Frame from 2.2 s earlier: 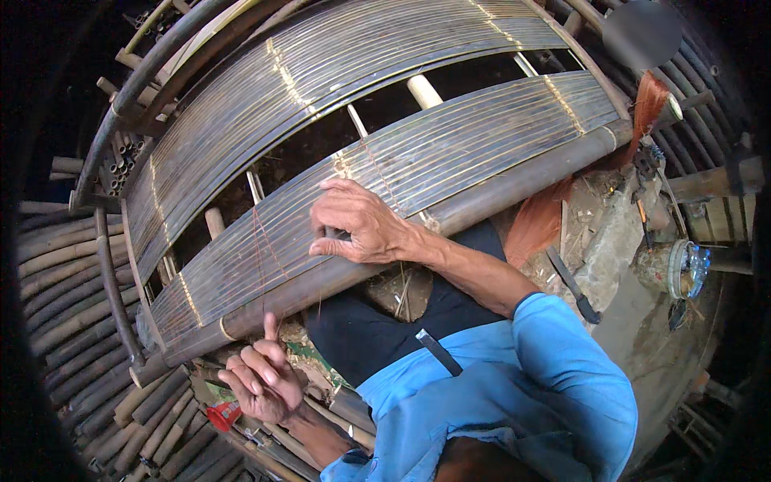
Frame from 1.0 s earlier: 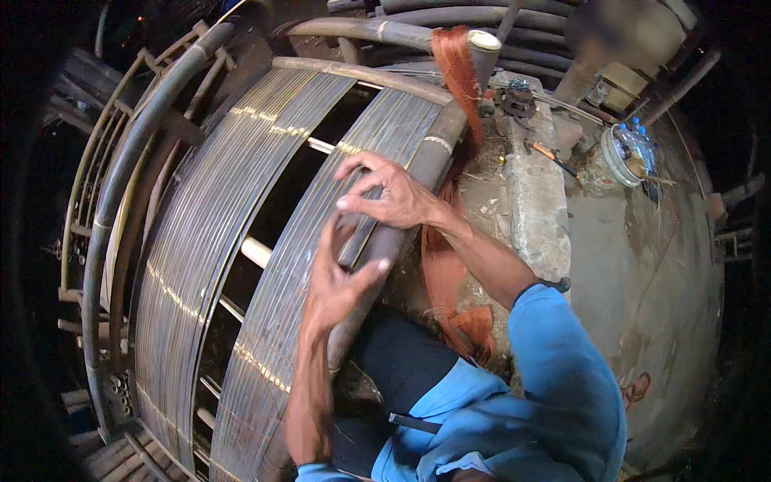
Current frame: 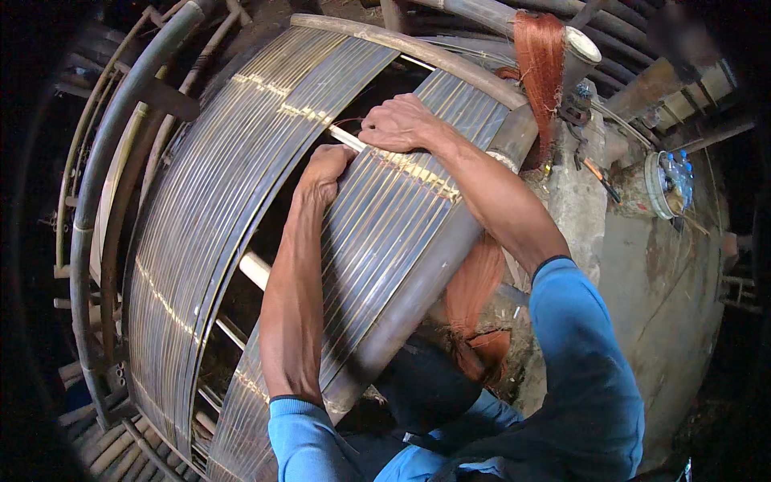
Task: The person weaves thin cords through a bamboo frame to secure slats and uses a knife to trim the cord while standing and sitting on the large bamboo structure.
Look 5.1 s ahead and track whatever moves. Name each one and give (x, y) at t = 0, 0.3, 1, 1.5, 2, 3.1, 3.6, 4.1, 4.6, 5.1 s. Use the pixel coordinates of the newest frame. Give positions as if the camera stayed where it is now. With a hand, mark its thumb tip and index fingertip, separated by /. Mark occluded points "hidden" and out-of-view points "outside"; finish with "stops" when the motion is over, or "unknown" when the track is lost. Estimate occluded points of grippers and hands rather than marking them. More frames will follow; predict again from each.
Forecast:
long thin bamboo slat: hidden hidden hidden hidden (225, 295) (229, 297) (257, 299) (245, 317) stops
thin orange cord: (347, 122) (365, 109) (456, 210) (435, 169) (375, 157) (387, 180) (383, 172) (304, 178) (326, 151) (371, 148)
left hand: (352, 153)/(362, 155) (335, 155)/(325, 153) (333, 188)/(333, 199) (326, 187)/(326, 200) (330, 186)/(331, 196) (273, 219)/(269, 209) (296, 234)/(292, 225) (273, 178)/(318, 161) (303, 197)/(299, 197) (345, 144)/(352, 148)
right hand: (364, 134)/(377, 135) (398, 102)/(393, 98) (673, 324)/(640, 328) (509, 176)/(517, 147) (388, 114)/(373, 146) (383, 189)/(392, 199) (380, 190)/(390, 198) (292, 178)/(297, 169) (342, 105)/(357, 118) (352, 129)/(366, 132)

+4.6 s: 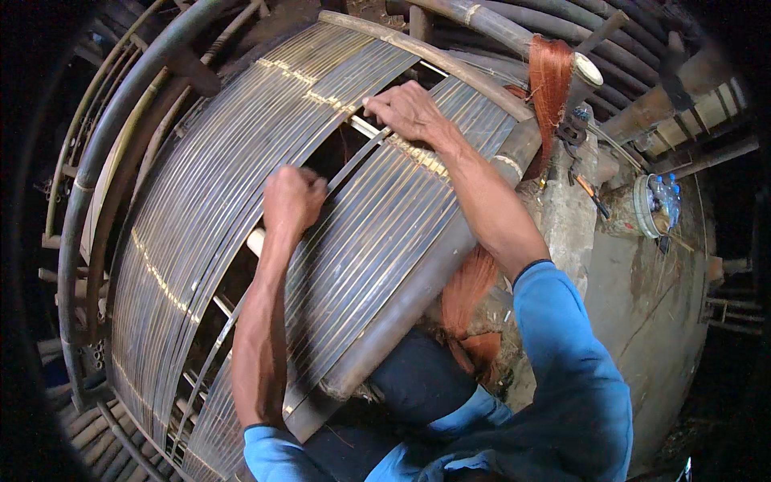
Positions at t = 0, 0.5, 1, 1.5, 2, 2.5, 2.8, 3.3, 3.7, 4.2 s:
long thin bamboo slat: (243, 301) (243, 301) (235, 310) (236, 315) (252, 291) (250, 300) (249, 300) (241, 317) (238, 313) (254, 296)
thin orange cord: (343, 142) (384, 146) (373, 110) (480, 199) (419, 145) (407, 143) (403, 137) (395, 191) hidden hidden
left hand: (317, 184)/(312, 184) (360, 139)/(364, 145) (279, 220)/(272, 223) (286, 239)/(277, 242) (338, 170)/(331, 182) (338, 174)/(334, 186) (339, 171)/(336, 195) (332, 183)/(328, 182) (189, 391)/(180, 393) (180, 423)/(183, 428)
right hand: (365, 101)/(375, 116) (369, 126)/(380, 131) (454, 122)/(439, 124) (653, 301)/(639, 308) (424, 155)/(436, 126) (399, 127)/(399, 146) (421, 85)/(406, 110) (397, 241)/(417, 250) (452, 270)/(454, 260) (293, 292)/(291, 278)

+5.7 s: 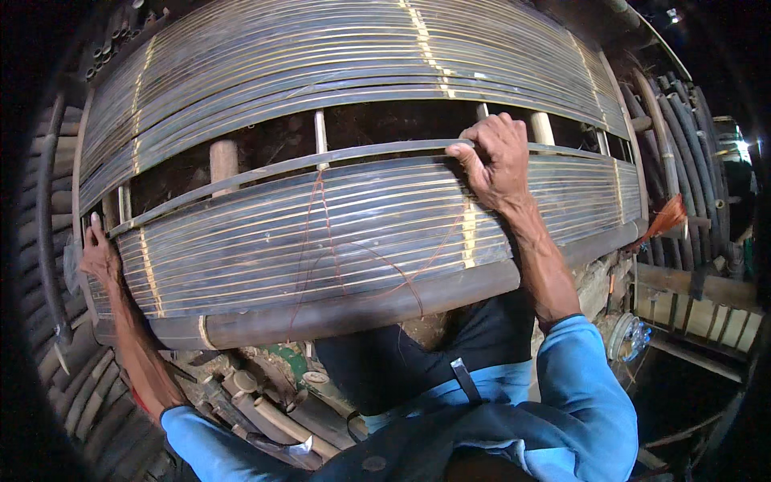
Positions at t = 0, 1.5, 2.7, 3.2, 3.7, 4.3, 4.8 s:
long thin bamboo slat: (404, 146) (470, 152) stops
thin orange cord: (316, 223) (316, 223) (316, 223) (316, 223) (316, 223) (333, 237) (325, 246)
thin orange cord: (440, 253) (466, 188) (471, 140) (496, 176) (496, 224) (502, 203) (502, 203)
left hand: (102, 209)/(99, 208) (310, 274)/(304, 271) (474, 206)/(460, 215) (368, 474)/(373, 466) (288, 295)/(266, 314) (251, 431)/(249, 431) (349, 363)/(356, 337)
right hand: (451, 150)/(472, 144) (503, 207)/(492, 193) (516, 136)/(509, 114) (443, 259)/(469, 238) (471, 455)/(483, 423) (335, 281)/(308, 237) (325, 263)/(321, 230)

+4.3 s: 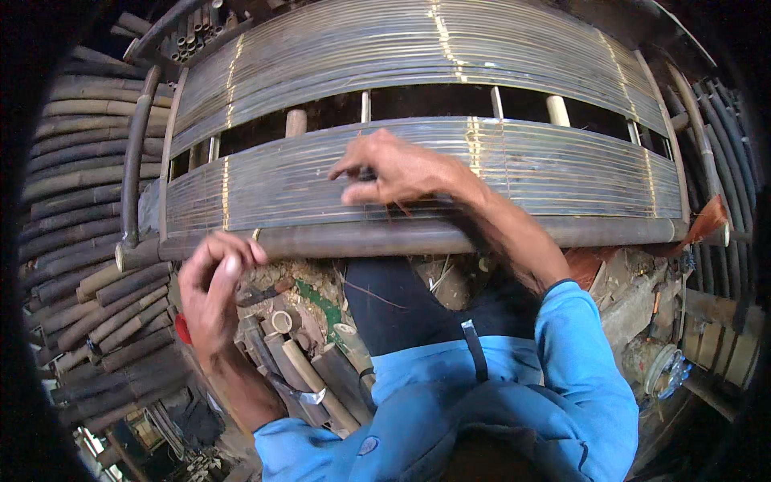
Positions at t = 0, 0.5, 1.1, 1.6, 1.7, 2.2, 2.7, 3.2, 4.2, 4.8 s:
thin orange cord: (361, 181) (351, 182) (364, 136) (368, 126) (366, 126) (301, 189) (264, 217) (317, 159) (339, 158) (343, 157)
left hand: (249, 253)/(249, 267) (331, 226)/(347, 222) (325, 113)/(316, 116) (369, 126)/(366, 105) (369, 134)/(365, 118) (177, 298)/(209, 322) (202, 301)/(213, 311) (213, 286)/(216, 301) (313, 196)/(304, 199) (317, 192)/(307, 195)
right hand: (348, 196)/(335, 166) (322, 145)/(328, 137) (388, 113)/(382, 106) (376, 113)/(379, 110) (373, 121)/(375, 116) (402, 114)/(422, 120) (395, 120)/(420, 125) (540, 119)/(541, 101) (562, 125)/(573, 127) (554, 122)/(560, 124)

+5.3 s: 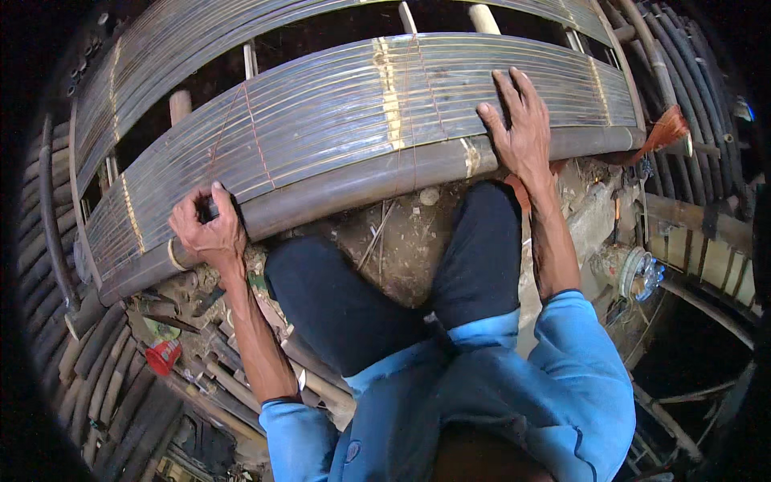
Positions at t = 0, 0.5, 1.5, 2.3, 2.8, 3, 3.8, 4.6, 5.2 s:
left hand: (215, 183)/(207, 190) (223, 222)/(200, 206) outside (573, 456)/(567, 450) outside/(562, 479) outside outside outside (288, 476)/(291, 481)
right hand: (483, 107)/(500, 76) (503, 174)/(511, 134) outside/(550, 476) (585, 480)/(584, 454) outside/(568, 481) outside outside outside (556, 475)/(556, 446)

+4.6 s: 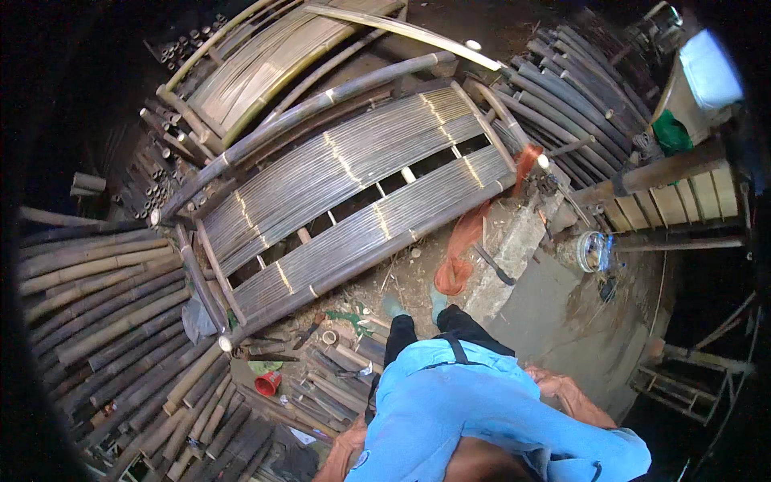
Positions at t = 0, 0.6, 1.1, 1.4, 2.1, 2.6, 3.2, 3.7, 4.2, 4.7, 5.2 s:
long thin bamboo slat: hidden hidden hidden hidden hidden hidden hidden (355, 194) (355, 194) (350, 196) (328, 210)
left hand: (378, 420)/(380, 421) (370, 356)/(371, 364) (374, 329)/(373, 339) (407, 305)/(405, 316) (425, 309)/(425, 323) (398, 305)/(397, 326) (419, 340)/(423, 351) (334, 345)/(334, 349) (279, 274)/(266, 273) (278, 254)/(274, 248) (274, 258)/(269, 252)
right hand: (518, 396)/(521, 393) (473, 331)/(484, 331) (484, 250)/(485, 253) (508, 202)/(512, 205) (471, 272)/(487, 288) (489, 267)/(501, 276) (522, 274)/(527, 275) (463, 215)/(466, 216) (384, 175)/(391, 174) (350, 143)/(357, 139) (356, 169)/(354, 167)

